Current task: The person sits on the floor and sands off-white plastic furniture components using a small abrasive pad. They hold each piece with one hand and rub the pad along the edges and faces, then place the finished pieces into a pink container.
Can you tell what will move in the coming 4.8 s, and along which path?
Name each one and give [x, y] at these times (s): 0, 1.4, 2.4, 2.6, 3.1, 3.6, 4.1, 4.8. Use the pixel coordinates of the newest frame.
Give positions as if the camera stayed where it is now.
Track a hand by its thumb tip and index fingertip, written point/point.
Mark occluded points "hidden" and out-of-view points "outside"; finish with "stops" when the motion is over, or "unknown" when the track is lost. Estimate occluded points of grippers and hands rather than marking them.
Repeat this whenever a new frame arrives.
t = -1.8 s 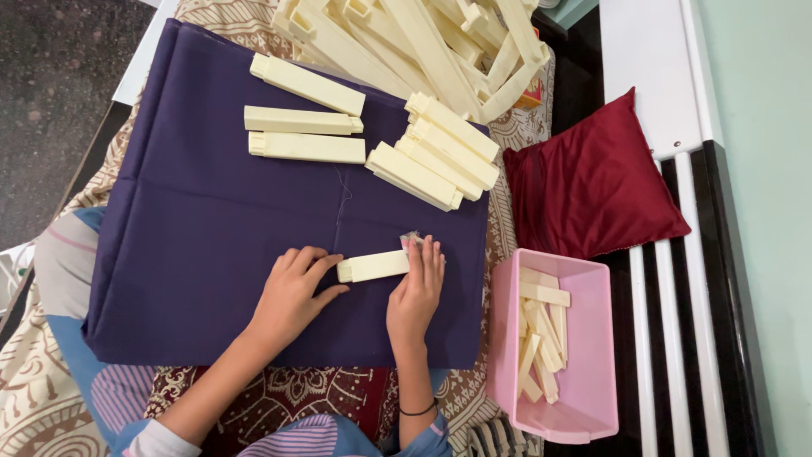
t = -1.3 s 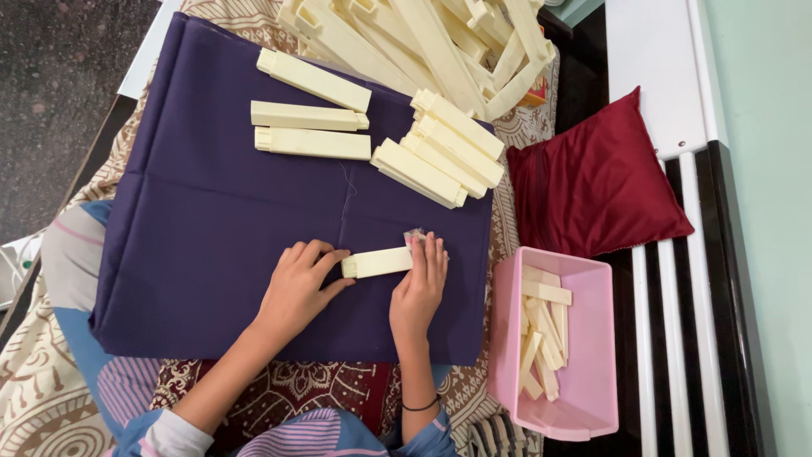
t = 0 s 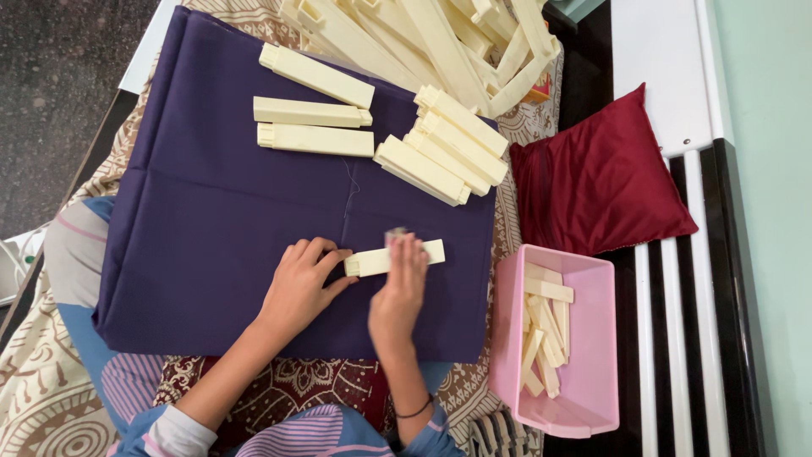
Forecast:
small pinkish abrasive pad: [400, 240] [429, 238] [429, 239] [428, 239] [429, 239] [429, 239] [429, 240] [336, 258]
left hand: [352, 282]/[347, 252] [351, 279]/[348, 252] [351, 278]/[350, 250] [351, 278]/[349, 249] [351, 279]/[349, 252] [351, 278]/[349, 253] [350, 278]/[348, 254] [335, 273]/[331, 224]
right hand: [399, 271]/[398, 237] [423, 265]/[423, 234] [421, 266]/[423, 234] [421, 265]/[422, 235] [421, 266]/[423, 234] [420, 266]/[422, 235] [421, 266]/[422, 235] [339, 291]/[332, 260]

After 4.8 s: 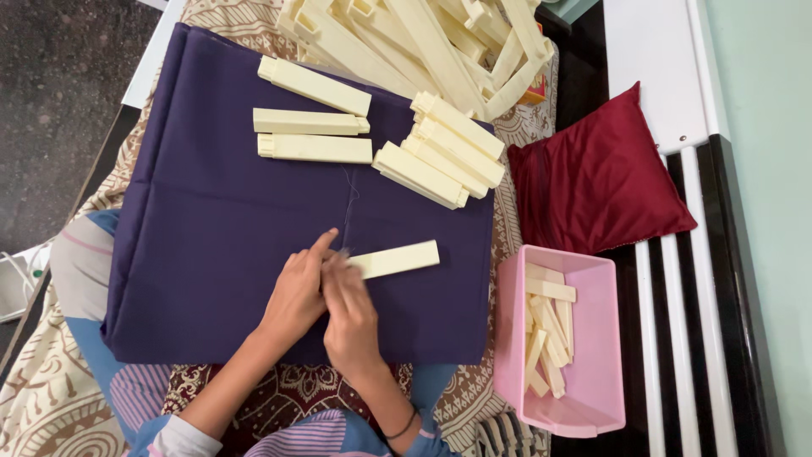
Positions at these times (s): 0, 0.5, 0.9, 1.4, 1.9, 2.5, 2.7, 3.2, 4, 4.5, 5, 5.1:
off-white plastic tube piece: [391, 260] [380, 247] stops
small pinkish abrasive pad: [337, 261] [422, 238] [409, 238] [351, 259] [350, 259] [410, 240] [417, 240] stops
left hand: [337, 277]/[332, 228] [344, 271]/[337, 257] [344, 278]/[339, 263] [334, 276]/[328, 238] [330, 277]/[327, 238] [342, 277]/[332, 246] [344, 276]/[337, 263] stops
right hand: [341, 295]/[333, 264] [431, 260]/[429, 228] [402, 264]/[401, 232] [340, 280]/[331, 253] [338, 280]/[326, 255] [416, 258]/[409, 231] [424, 258]/[423, 229] stops

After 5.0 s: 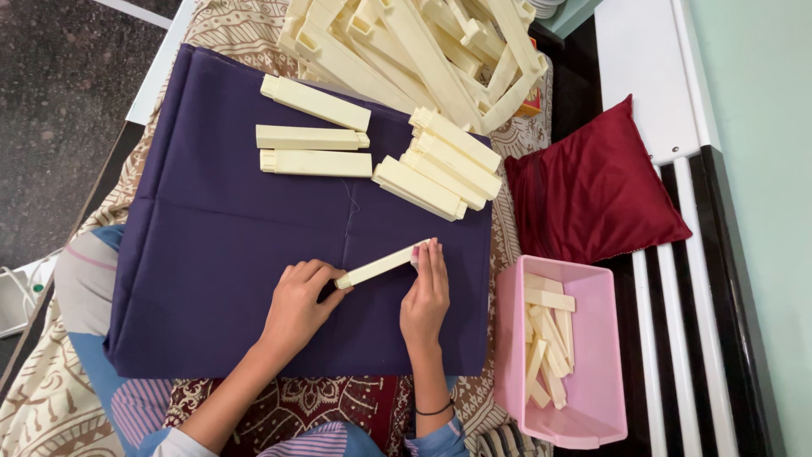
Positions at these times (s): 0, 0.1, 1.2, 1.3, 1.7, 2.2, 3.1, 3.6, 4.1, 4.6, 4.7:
small pinkish abrasive pad: [419, 255] [418, 255] [419, 256] [419, 256] [346, 273] [426, 245] [323, 286] [421, 245] [326, 301] [410, 239] [398, 245]
left hand: [346, 290]/[340, 276] [347, 289]/[340, 277] [347, 289]/[340, 277] [347, 289]/[340, 277] [336, 291]/[334, 273] [345, 293]/[340, 280] [325, 295]/[317, 237] [342, 292]/[337, 280] [341, 293]/[323, 245] [353, 302]/[342, 277] [354, 301]/[340, 280]
right hand: [425, 271]/[426, 243] [425, 271]/[426, 243] [425, 272]/[426, 245] [425, 272]/[427, 244] [354, 295]/[343, 268] [438, 261]/[439, 236] [335, 294]/[325, 270] [428, 261]/[429, 235] [347, 312]/[338, 286] [412, 264]/[411, 235] [398, 271]/[394, 241]

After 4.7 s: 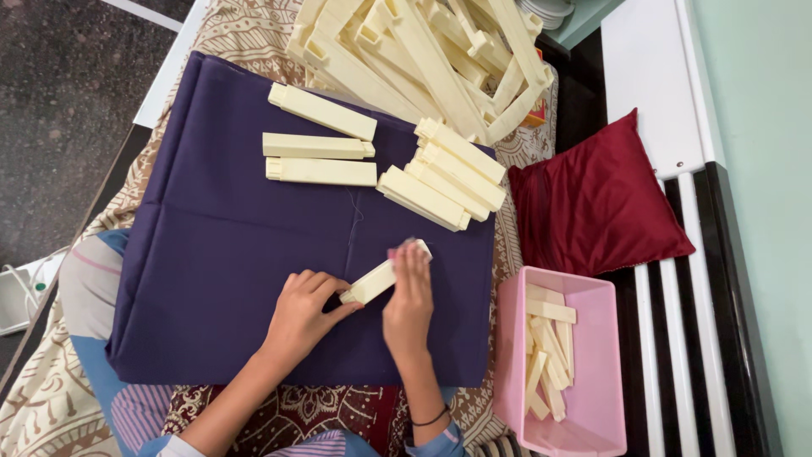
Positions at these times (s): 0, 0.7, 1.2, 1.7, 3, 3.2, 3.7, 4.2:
small pinkish abrasive pad: [403, 251] [339, 306] [435, 254] [362, 283] [359, 268] [373, 262] [341, 282] [437, 261]
left hand: [359, 306]/[345, 285] [341, 303]/[344, 266] [351, 298]/[346, 284] [340, 301]/[329, 268] [341, 299]/[337, 271] [344, 298]/[335, 274] [332, 299]/[331, 261] [350, 295]/[342, 282]
right hand: [403, 277]/[400, 247] [343, 323]/[333, 299] [438, 274]/[438, 247] [355, 304]/[344, 286] [363, 292]/[353, 271] [384, 276]/[370, 263] [345, 303]/[334, 285] [443, 277]/[446, 252]

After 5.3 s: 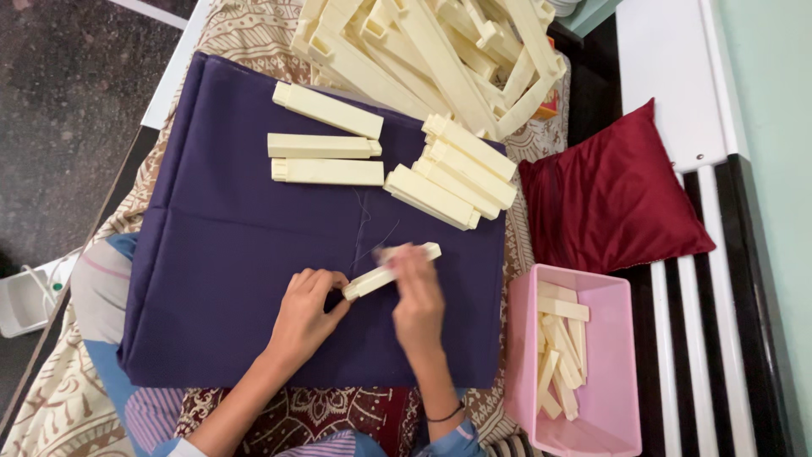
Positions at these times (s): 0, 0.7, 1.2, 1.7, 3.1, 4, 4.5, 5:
off-white plastic tube piece: [391, 272] [390, 272] [384, 261] [384, 260] [385, 257] [383, 256] [385, 260] [383, 266]
small pinkish abrasive pad: [396, 256] [416, 250] [396, 291] [367, 269] [380, 247] [344, 291] [401, 263] [399, 246]
left hand: [346, 302]/[343, 285] [349, 303]/[346, 278] [351, 295]/[348, 268] [346, 295]/[341, 266] [351, 299]/[339, 268] [346, 300]/[338, 268] [350, 295]/[341, 280] [350, 300]/[344, 276]
right hand: [421, 281]/[399, 252] [427, 274]/[420, 242] [406, 294]/[404, 269] [368, 288]/[358, 272] [395, 272]/[388, 242] [365, 295]/[349, 275] [422, 279]/[413, 252] [412, 269]/[408, 243]

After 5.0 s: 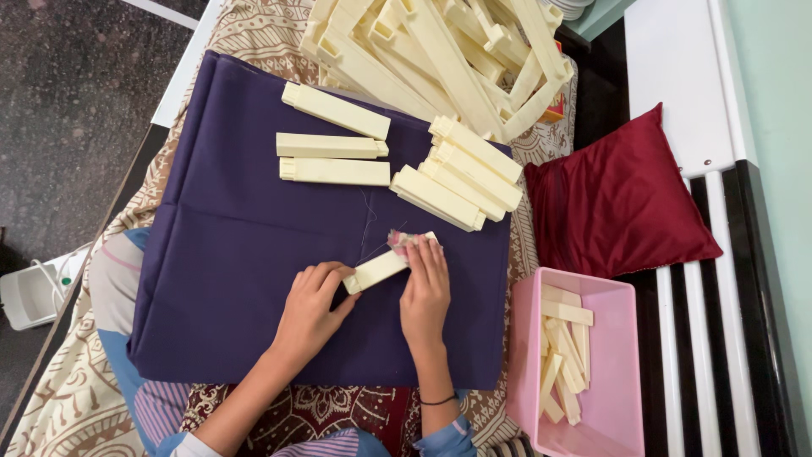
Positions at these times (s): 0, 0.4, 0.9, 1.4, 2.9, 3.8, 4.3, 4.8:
small pinkish abrasive pad: [405, 244] [367, 266] [356, 280] [455, 244] [427, 246] [373, 254] [354, 259] [357, 262]
left hand: [356, 296]/[350, 273] [356, 298]/[349, 275] [347, 302]/[344, 261] [358, 289]/[353, 270] [355, 293]/[346, 282] [353, 291]/[344, 263] [348, 293]/[337, 255] [349, 294]/[337, 259]
right hand: [418, 266]/[414, 240] [388, 280]/[372, 260] [363, 302]/[352, 282] [456, 264]/[465, 235] [441, 267]/[431, 237] [377, 285]/[369, 256] [362, 287]/[352, 264] [377, 288]/[364, 259]

